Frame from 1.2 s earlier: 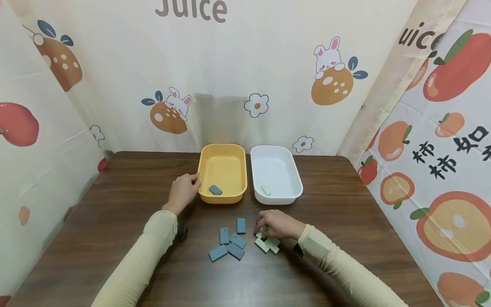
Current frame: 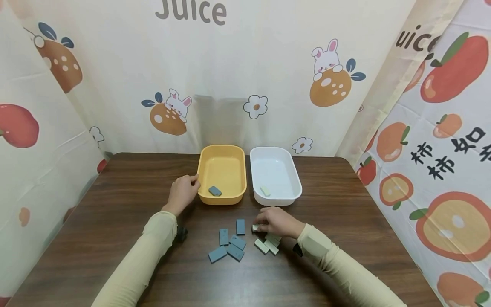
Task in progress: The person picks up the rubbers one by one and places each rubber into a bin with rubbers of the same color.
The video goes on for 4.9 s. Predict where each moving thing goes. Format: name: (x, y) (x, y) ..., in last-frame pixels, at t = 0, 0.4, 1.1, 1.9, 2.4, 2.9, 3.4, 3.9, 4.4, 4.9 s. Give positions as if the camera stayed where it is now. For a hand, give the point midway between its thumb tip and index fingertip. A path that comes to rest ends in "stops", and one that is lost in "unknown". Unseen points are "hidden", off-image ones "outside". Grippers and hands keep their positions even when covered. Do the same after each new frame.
light green eraser: (256, 229) (256, 226) (259, 218) (262, 207) (265, 200) (268, 194) (270, 192) (272, 189) stops
right hand: (255, 230) (255, 228) (258, 220) (262, 209) (266, 202) (269, 197) (270, 195) (272, 191) (276, 188) (275, 187)

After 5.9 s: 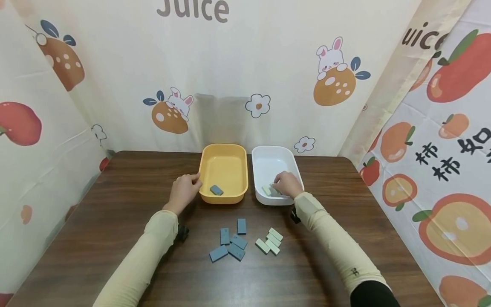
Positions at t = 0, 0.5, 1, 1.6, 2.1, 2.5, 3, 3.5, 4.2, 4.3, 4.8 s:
right hand: (274, 187) (272, 191) (272, 190) (273, 182) (281, 179) (289, 177) (297, 178) (301, 179) (303, 185) stops

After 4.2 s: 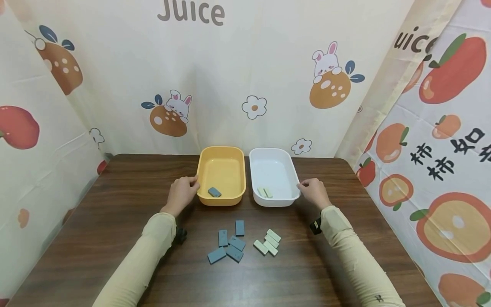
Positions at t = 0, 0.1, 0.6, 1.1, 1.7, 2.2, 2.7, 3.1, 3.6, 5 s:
left hand: (197, 180) (196, 180) (197, 180) (197, 179) (202, 183) (207, 187) (210, 191) (214, 198) (216, 204) (232, 239)

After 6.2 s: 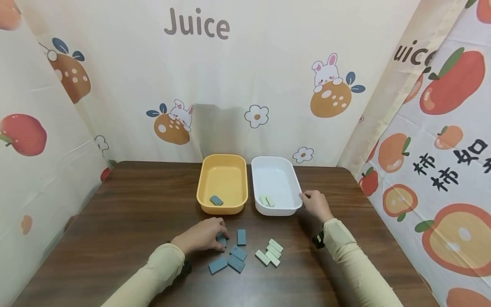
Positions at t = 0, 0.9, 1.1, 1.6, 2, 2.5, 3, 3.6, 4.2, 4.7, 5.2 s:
blue-gray eraser: (222, 241) (223, 235) (224, 233) (225, 229) (225, 224) (224, 218) (224, 213) (222, 204) (219, 196) (221, 196) (225, 198)
left hand: (226, 247) (228, 240) (228, 237) (229, 233) (229, 228) (229, 222) (228, 216) (226, 206) (223, 198) (225, 199) (228, 200)

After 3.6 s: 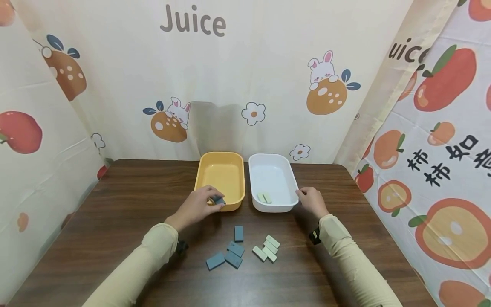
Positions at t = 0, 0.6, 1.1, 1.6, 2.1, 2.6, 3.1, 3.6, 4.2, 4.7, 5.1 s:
left hand: (224, 203) (221, 195) (223, 196) (225, 197) (224, 201) (215, 202) (222, 192) (219, 188) (209, 183) (203, 182) (199, 183)

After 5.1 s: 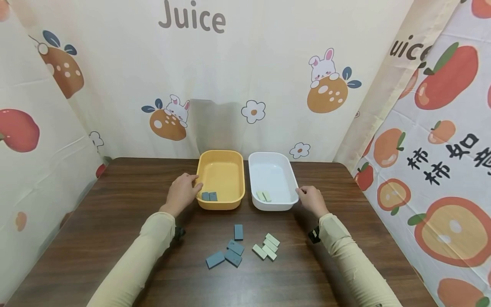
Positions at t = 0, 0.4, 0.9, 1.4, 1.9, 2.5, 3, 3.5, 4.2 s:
right hand: (298, 193) (298, 193) (298, 193) (298, 193) (301, 192) (296, 192) (287, 202) (281, 213) (278, 226)

